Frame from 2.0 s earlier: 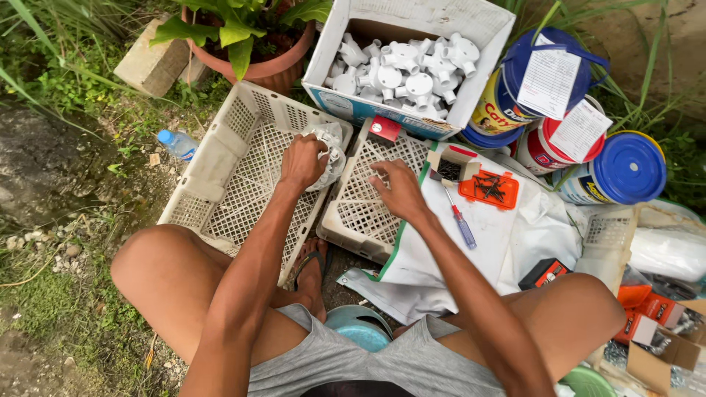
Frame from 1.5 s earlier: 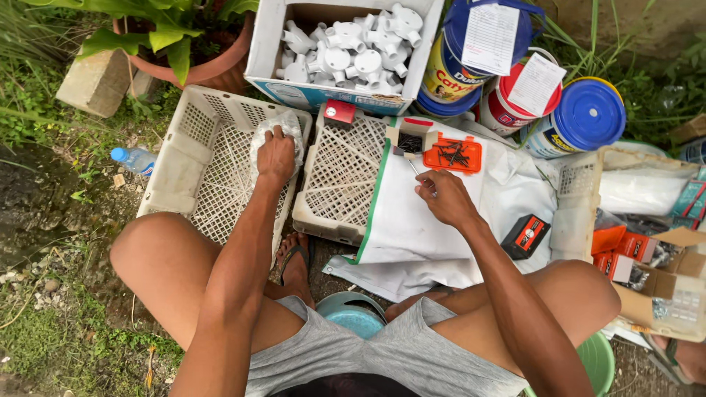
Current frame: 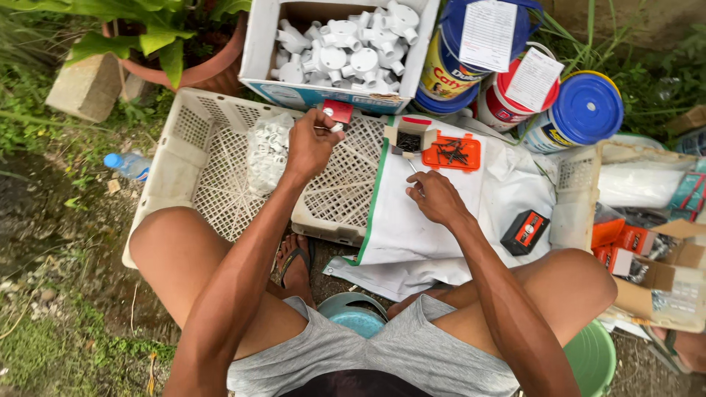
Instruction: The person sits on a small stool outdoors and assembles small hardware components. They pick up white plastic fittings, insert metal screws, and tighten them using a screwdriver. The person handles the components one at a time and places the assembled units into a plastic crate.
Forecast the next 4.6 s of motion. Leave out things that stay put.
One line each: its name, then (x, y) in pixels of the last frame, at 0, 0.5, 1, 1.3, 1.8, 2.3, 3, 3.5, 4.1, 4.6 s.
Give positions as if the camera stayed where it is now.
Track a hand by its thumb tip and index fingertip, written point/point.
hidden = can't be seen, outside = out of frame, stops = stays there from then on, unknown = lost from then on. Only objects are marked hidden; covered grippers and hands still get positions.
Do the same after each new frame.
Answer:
small white plastic clip: (336, 128) (405, 176) (410, 175) (409, 171) (411, 163) (419, 161) stops
black metal screw: hidden hidden hidden hidden (454, 149) (428, 169) stops
left hand: (340, 136)/(331, 127) (410, 182)/(403, 178) (413, 179)/(412, 177) (411, 176)/(409, 173) (412, 169)/(412, 168) (421, 166)/(419, 166) (421, 167)/(419, 164) (422, 168)/(423, 167) stops
right hand: (413, 190)/(411, 183) (461, 179)/(457, 171) (454, 153)/(451, 145) (440, 159)/(438, 156) (459, 146)/(457, 146) (430, 180)/(435, 163) (435, 171)/(431, 166) (432, 172)/(428, 169) (424, 175)/(425, 157) (425, 179)/(426, 164)

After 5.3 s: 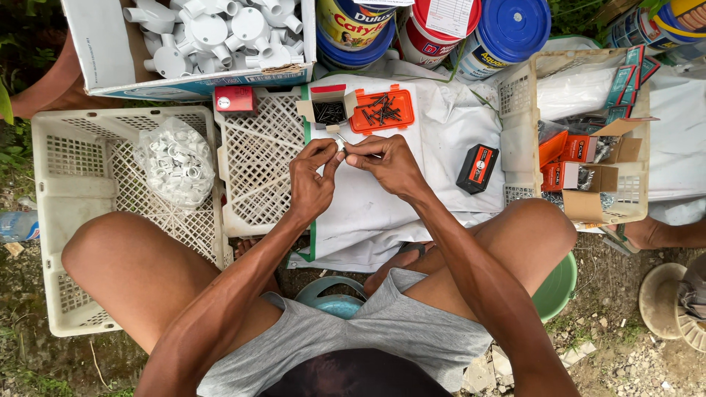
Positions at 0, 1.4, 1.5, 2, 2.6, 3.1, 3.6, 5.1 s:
small white plastic clip: (340, 144) (334, 139) (336, 138) (333, 141) (335, 147) (334, 145) (328, 138) (114, 157)
black metal screw: (344, 151) (343, 145) (344, 144) (339, 138) (342, 147) (341, 145) (336, 138) hidden
left hand: (339, 152)/(342, 145) (342, 149)/(336, 139) (342, 150)/(338, 140) (338, 139)/(335, 134) (338, 151)/(341, 142) (339, 151)/(341, 148) (337, 146)/(334, 135) (121, 156)/(117, 159)
right hand: (346, 159)/(345, 146) (348, 143)/(345, 134) (350, 139)/(346, 132) (344, 139)/(339, 133) (349, 144)/(339, 144) (348, 145)/(344, 148) (342, 141)/(336, 141) (341, 161)/(340, 147)

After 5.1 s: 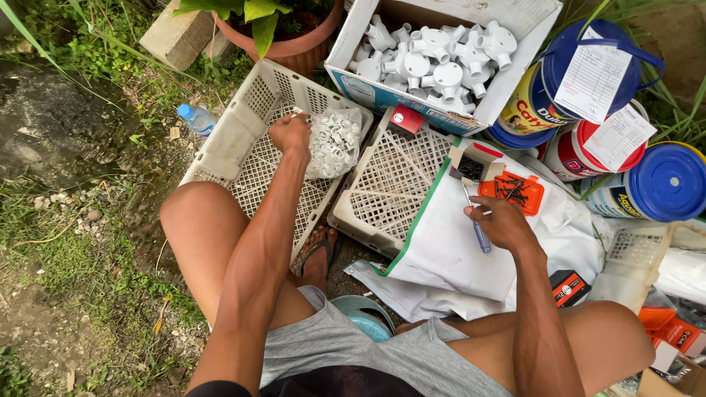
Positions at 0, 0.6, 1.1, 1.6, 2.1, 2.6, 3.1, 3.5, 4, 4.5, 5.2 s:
small white plastic clip: hidden hidden hidden hidden hidden hidden (432, 148) (466, 190) (470, 200) (471, 204) (476, 206)
left hand: (303, 116)/(299, 116) (318, 107)/(318, 104) (347, 119)/(348, 124) (337, 138)/(343, 126) (342, 143)/(343, 137) (343, 136)/(338, 132) (434, 160)/(437, 140) (463, 197)/(476, 186) (471, 210)/(472, 195) (473, 213)/(476, 201) (477, 214)/(481, 203)
right hand: (470, 210)/(471, 199) (475, 213)/(479, 204) (498, 227)/(501, 217) (477, 222)/(478, 215) (472, 222)/(473, 215) (473, 218)/(475, 211) (494, 222)/(493, 215) (515, 207)/(515, 202) (518, 203)/(516, 196) (505, 193)/(503, 183) (506, 199)/(498, 185)

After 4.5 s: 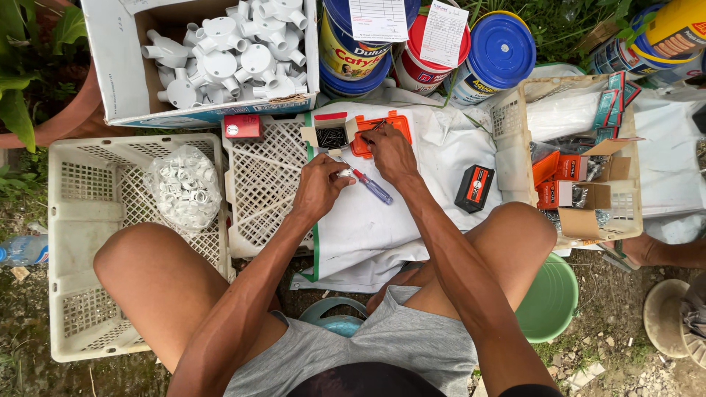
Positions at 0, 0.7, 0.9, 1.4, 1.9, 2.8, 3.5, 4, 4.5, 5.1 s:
right hand: (371, 143)/(365, 135) (374, 150)/(361, 141) (375, 150)/(360, 138) (367, 156)/(363, 151) (372, 155)/(369, 153) (366, 162)/(365, 161) (368, 157)/(370, 163) (366, 162)/(368, 164) (364, 165)/(364, 163) (357, 164)/(361, 167)

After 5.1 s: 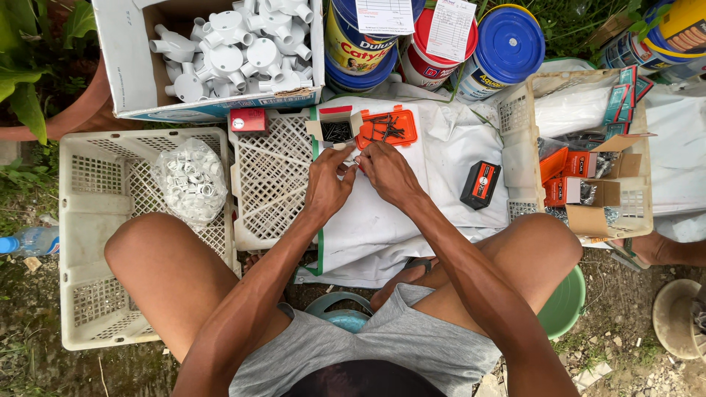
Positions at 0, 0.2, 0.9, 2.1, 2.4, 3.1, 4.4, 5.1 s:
screwdriver with clear blue handle: (363, 171) (363, 171) (355, 191) (377, 148) (379, 147) (374, 160) (352, 172) hidden
small white plastic clip: (350, 162) (345, 160) (336, 150) (345, 160) (345, 159) (344, 161) (301, 169) (149, 198)
left hand: (354, 167)/(352, 151) (351, 162)/(353, 153) (337, 151)/(335, 143) (348, 159)/(347, 152) (348, 159)/(348, 152) (348, 160)/(349, 156) (307, 169)/(307, 164) (154, 192)/(156, 186)
right hand: (361, 157)/(364, 160) (369, 148)/(369, 155) (363, 178)/(360, 181) (387, 154)/(384, 158) (389, 158)/(384, 161) (386, 164)/(382, 168) (350, 185)/(352, 178) (319, 201)/(324, 193)

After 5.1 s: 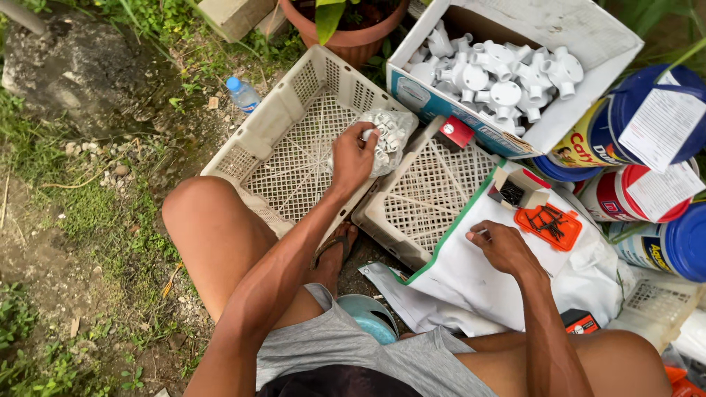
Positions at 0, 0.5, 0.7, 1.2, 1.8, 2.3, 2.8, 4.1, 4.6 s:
small white plastic clip: (368, 135) (313, 153) (318, 152) (322, 130) hidden hidden hidden hidden hidden
small white plastic clip: hidden hidden hidden hidden hidden hidden (380, 134) (523, 235) (522, 225)
left hand: (377, 134)/(379, 131) (318, 152)/(316, 150) (327, 153)/(323, 152) (332, 129)/(321, 114) (355, 135)/(355, 135) (380, 142)/(385, 136) (388, 135)/(384, 133) (531, 229)/(524, 234) (526, 227)/(522, 222)
right hand: (472, 236)/(474, 232) (466, 239)/(468, 237) (462, 236)/(464, 235) (451, 236)/(455, 232) (434, 234)/(440, 227) (463, 253)/(465, 245) (475, 259)/(476, 251) (526, 240)/(530, 232) (570, 240)/(570, 231)

